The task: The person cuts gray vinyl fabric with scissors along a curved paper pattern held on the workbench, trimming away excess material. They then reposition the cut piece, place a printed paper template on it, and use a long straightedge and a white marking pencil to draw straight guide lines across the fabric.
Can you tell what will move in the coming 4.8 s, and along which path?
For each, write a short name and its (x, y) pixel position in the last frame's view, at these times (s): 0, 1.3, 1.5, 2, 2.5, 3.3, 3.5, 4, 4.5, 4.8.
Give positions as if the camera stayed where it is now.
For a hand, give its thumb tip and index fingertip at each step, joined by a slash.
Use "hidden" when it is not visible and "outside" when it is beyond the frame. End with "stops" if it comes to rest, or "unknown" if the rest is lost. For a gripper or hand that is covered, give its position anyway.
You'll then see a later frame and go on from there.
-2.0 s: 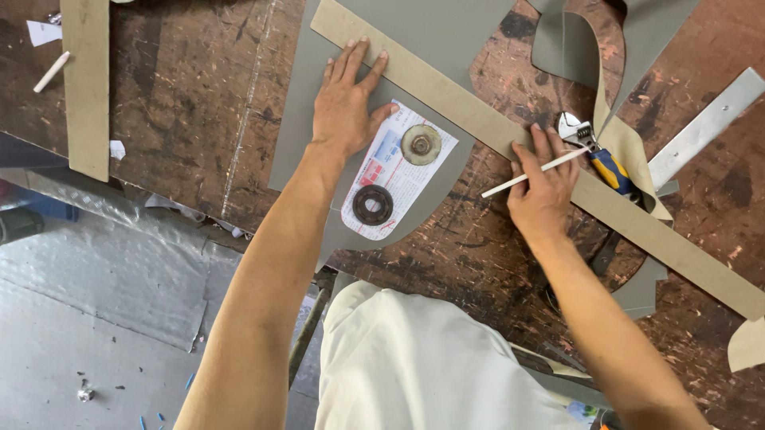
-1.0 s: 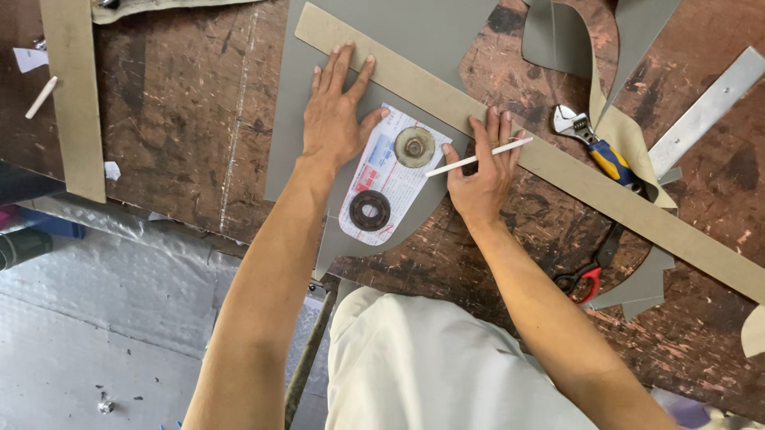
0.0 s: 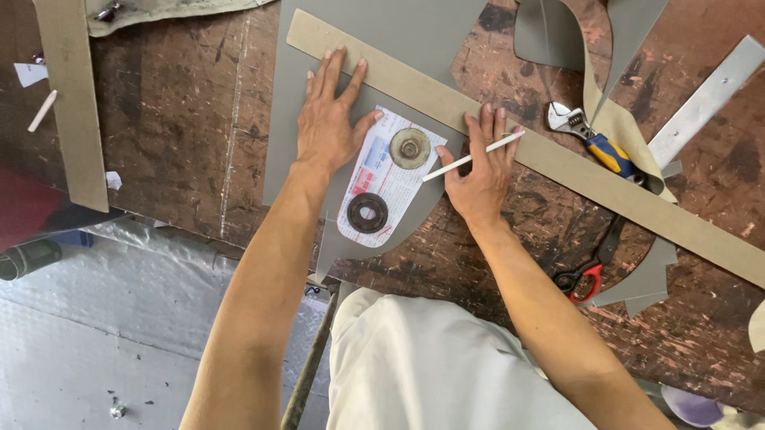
long tan straightedge: (534, 150) (536, 152) (538, 152) (536, 154) (532, 154) (550, 157) (554, 150) (473, 247) (329, 228) (332, 221)
white marking pencil: (473, 156) (475, 154) (483, 155) (490, 147) (409, 140) (590, 164) (614, 149) (513, 305) (325, 299) (321, 297)
left hand: (378, 119)/(365, 61) (401, 88)/(366, 53) (405, 85)/(368, 42) (407, 92)/(363, 44) (405, 99)/(366, 54) (383, 94)/(367, 69) (354, 139)/(345, 112) (339, 147)/(349, 122) (346, 156)/(356, 98) (341, 198)/(366, 121)
right hand: (440, 150)/(469, 115) (443, 148)/(470, 114) (458, 145)/(489, 106) (476, 143)/(477, 131) (398, 132)/(392, 115) (554, 183)/(568, 153) (560, 188)/(581, 146) (457, 295)/(501, 276) (297, 282)/(326, 278) (296, 281)/(321, 277)

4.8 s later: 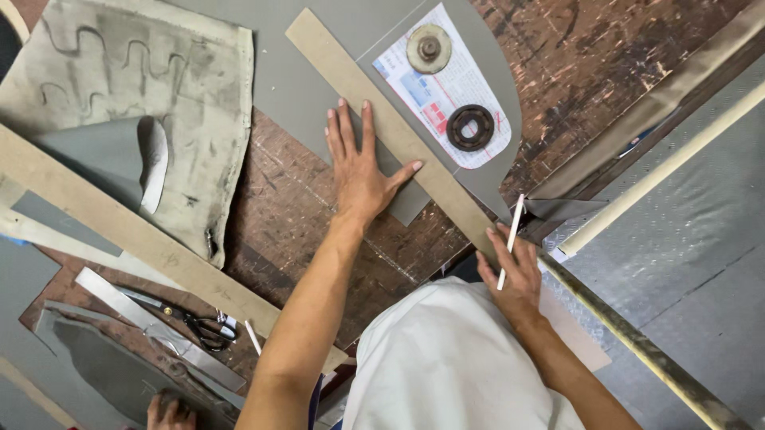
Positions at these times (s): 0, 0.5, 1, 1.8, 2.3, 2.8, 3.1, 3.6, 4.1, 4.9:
white marking pencil: (510, 241) (512, 240) (512, 243) (513, 245) (513, 244) (516, 243) (515, 242) (515, 243) (521, 241) (487, 177)
right hand: (480, 257)/(490, 229) (485, 255)/(491, 229) (484, 257)/(490, 232) (486, 259)/(492, 233) (486, 260)/(494, 232) (489, 258)/(495, 230) (488, 258)/(494, 230) (488, 259)/(495, 230) (494, 255)/(500, 227) (487, 187)/(482, 169)

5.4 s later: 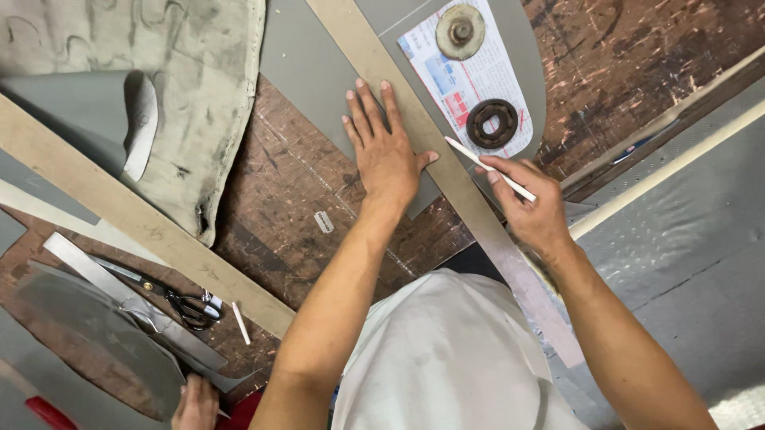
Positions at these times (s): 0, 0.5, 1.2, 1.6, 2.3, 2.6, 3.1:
long tan straightedge: (448, 172) (449, 175) (457, 156) (475, 137) (532, 117) (540, 116) (541, 116)
white marking pencil: (490, 170) (410, 48) (558, 273) (580, 275) (604, 243) stops
left hand: (439, 157)/(379, 83) (436, 157)/(378, 83) (437, 141)/(386, 78) (395, 188)/(366, 157) outside (446, 3)/outside (446, 3)/outside
right hand: (492, 175)/(485, 156) (414, 60)/(409, 45) (547, 263)/(542, 254) (560, 263)/(561, 257) (590, 241)/(587, 239) (584, 244)/(582, 243) (584, 244)/(580, 244)

